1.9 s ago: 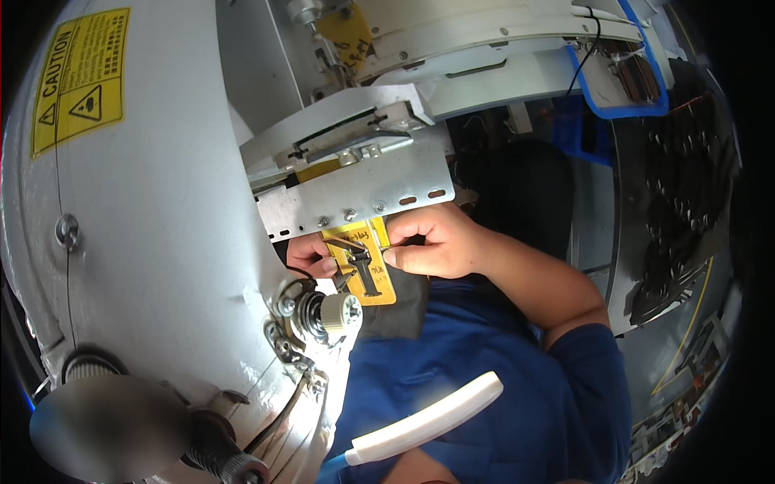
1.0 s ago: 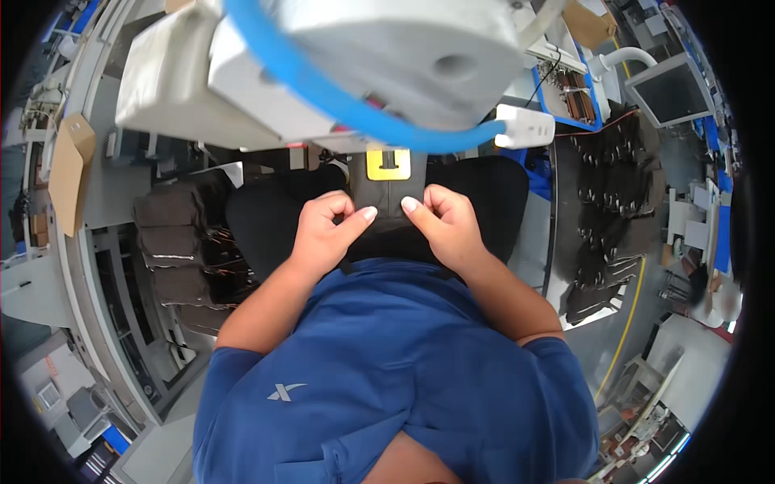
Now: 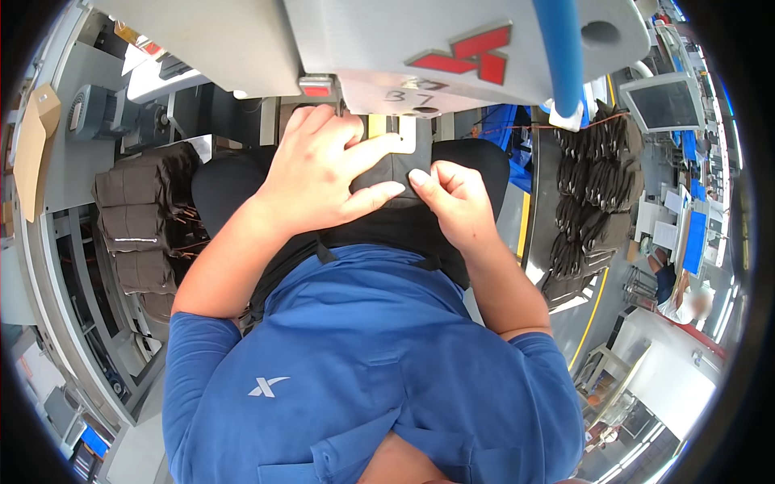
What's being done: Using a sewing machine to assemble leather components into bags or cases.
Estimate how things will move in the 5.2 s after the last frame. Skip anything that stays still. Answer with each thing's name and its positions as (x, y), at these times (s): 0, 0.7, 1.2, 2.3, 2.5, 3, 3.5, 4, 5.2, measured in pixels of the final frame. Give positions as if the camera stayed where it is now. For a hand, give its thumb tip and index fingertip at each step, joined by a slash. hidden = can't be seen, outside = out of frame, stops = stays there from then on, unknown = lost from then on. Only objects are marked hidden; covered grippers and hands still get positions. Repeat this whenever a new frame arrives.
dark brown zippered pouch: (400, 172) (395, 170) (393, 159) (456, 132) (476, 125) (405, 134) (318, 100) (313, 109) (287, 104)
left hand: (384, 192)/(398, 144) (366, 167)/(337, 188) (334, 117)/(337, 124) (365, 177)/(386, 151) (364, 157)/(375, 144) (327, 141)/(352, 124) (327, 115)/(330, 105) (349, 130)/(337, 115) (342, 126)/(328, 113)
right hand: (412, 175)/(438, 203) (414, 188)/(433, 214) (458, 131)/(438, 147) (386, 219)/(412, 153) (444, 164)/(436, 136) (445, 153)/(435, 134) (435, 156)/(442, 156) (434, 148)/(432, 128) (425, 144)/(428, 120)

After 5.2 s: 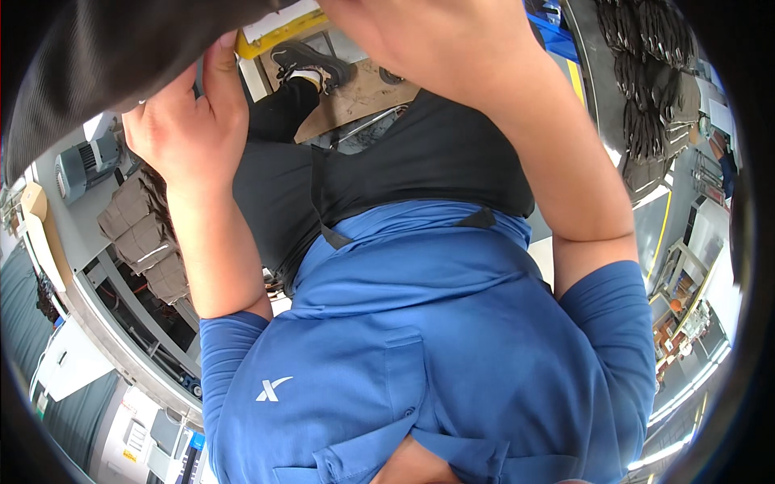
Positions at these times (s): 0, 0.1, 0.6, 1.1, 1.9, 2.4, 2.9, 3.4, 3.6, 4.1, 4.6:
dark brown zippered pouch: (121, 58) (121, 60) (132, 59) (163, 50) (298, 52) (289, 32) (296, 40) (298, 39) (299, 39) (310, 50) (311, 61)
left hand: (224, 29)/(197, 27) (224, 29)/(196, 27) (226, 32)/(201, 28) (212, 39)/(195, 32) (283, 133)/(203, 55) (280, 113)/(275, 125) (288, 80)/(266, 127) (287, 84)/(267, 130) (286, 82)/(270, 126) (237, 71)/outside (292, 89)/(326, 5)
right hand: outside outside outside (325, 1)/outside (345, 70)/outside (363, 116)/(346, 72) (354, 33)/(401, 59) (344, 0)/(392, 25) outside/(392, 24) (337, 6)/(386, 30) (332, 5)/(394, 29)

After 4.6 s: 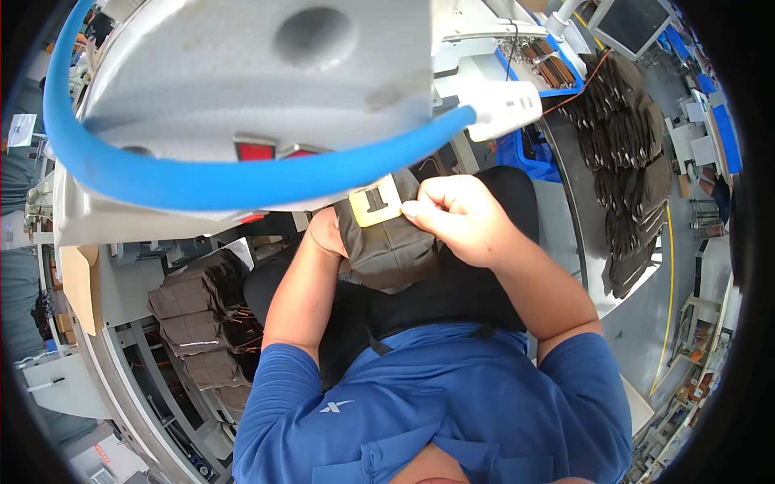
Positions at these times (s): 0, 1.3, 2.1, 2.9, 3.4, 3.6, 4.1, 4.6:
dark brown zippered pouch: (387, 240) (386, 189) (382, 216) (316, 221) (386, 229) (404, 259) (374, 235) (377, 226)
left hand: (366, 251)/(388, 184) (310, 303)/(325, 201) (325, 218)/(338, 200) (316, 211)/(322, 204) (344, 254)/(347, 238) (323, 274)/(323, 264) (369, 283)/(333, 236) (378, 266)/(366, 251)
right hand: (406, 207)/(441, 226) (580, 200)/(492, 148) (427, 198)/(419, 180) (420, 213)/(422, 201) (427, 257)/(427, 240) (472, 283)/(488, 252) (412, 290)/(393, 257) (417, 215)/(443, 222)

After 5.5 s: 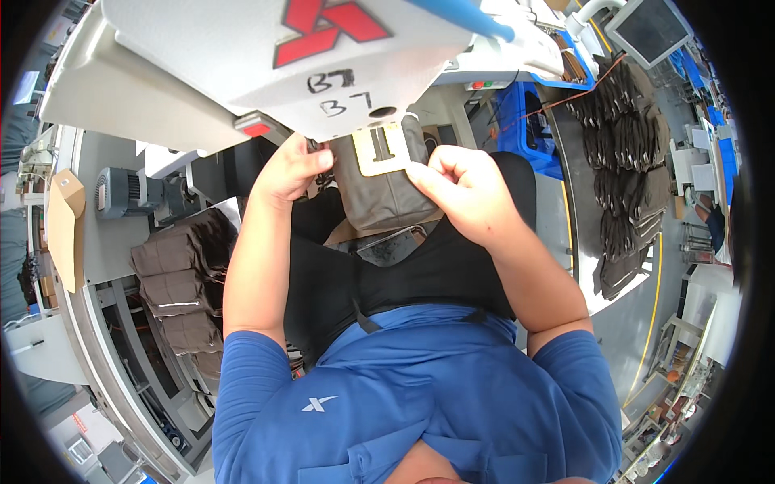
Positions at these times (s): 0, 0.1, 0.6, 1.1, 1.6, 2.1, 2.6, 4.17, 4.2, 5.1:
dark brown zippered pouch: (381, 181) (381, 183) (381, 192) (384, 188) (403, 171) (404, 126) (456, 99) (332, 170) (331, 169) (375, 186)
left hand: (326, 155)/(344, 125) (319, 181)/(350, 133) (332, 206)/(370, 137) (333, 201)/(375, 134) (326, 170)/(360, 155) (341, 258)/(355, 189) (360, 177)/(367, 151) (326, 163)/(340, 151) (328, 163)/(340, 151) (365, 235)/(352, 190)
right hand: (413, 172)/(441, 194) (411, 172)/(438, 196) (414, 172)/(438, 188) (412, 181)/(442, 199) (452, 127)/(414, 134) (616, 182)/(513, 98) (431, 155)/(449, 150) (438, 146)/(419, 124) (438, 146)/(418, 123) (413, 232)/(403, 206)

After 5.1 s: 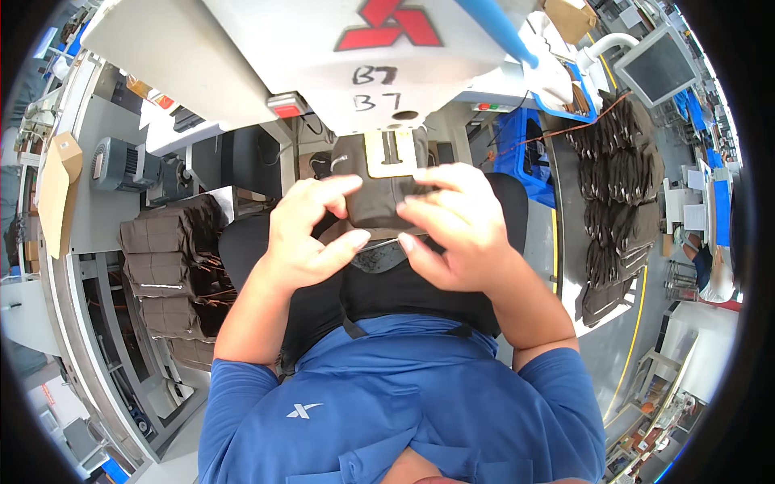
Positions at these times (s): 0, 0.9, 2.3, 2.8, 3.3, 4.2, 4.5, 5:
dark brown zippered pouch: (379, 188) (383, 189) (434, 310) (423, 321) (443, 334) (438, 300) (395, 233) (389, 204)
left hand: (362, 235)/(356, 189) (311, 148)/(334, 132) (363, 380)/(431, 346) (323, 405)/(415, 388) (345, 403)/(432, 373) (352, 376)/(408, 353) (350, 205)/(351, 206) (354, 159)/(360, 148)
right hand: (410, 236)/(405, 209) (416, 181)/(436, 203) (453, 311)/(471, 304) (440, 340)/(459, 326) (418, 318)/(391, 303) (452, 308)/(444, 275) (420, 200)/(428, 196) (417, 158)/(433, 166)

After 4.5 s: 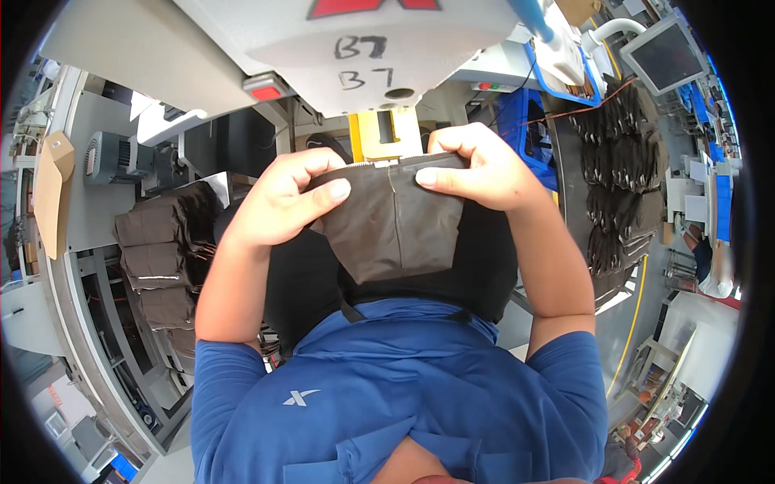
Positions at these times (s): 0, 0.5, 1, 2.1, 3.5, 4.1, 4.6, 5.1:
dark brown zippered pouch: (392, 218) (386, 187) (374, 177) (396, 189) (391, 197) (391, 196) (392, 195) (387, 200)
left hand: (344, 190)/(346, 190) (349, 141)/(355, 129) (316, 127)/(319, 107) (317, 119)/(329, 106) (314, 154)/(328, 159) (312, 152)/(328, 165) (311, 149)/(324, 162) (319, 146)/(329, 149)
right hand: (419, 183)/(427, 179) (415, 138)/(433, 147) (406, 116)/(411, 120) (392, 132)/(397, 142) (397, 140)/(391, 141) (395, 141)/(385, 138) (393, 139)/(380, 136) (389, 140)/(391, 143)

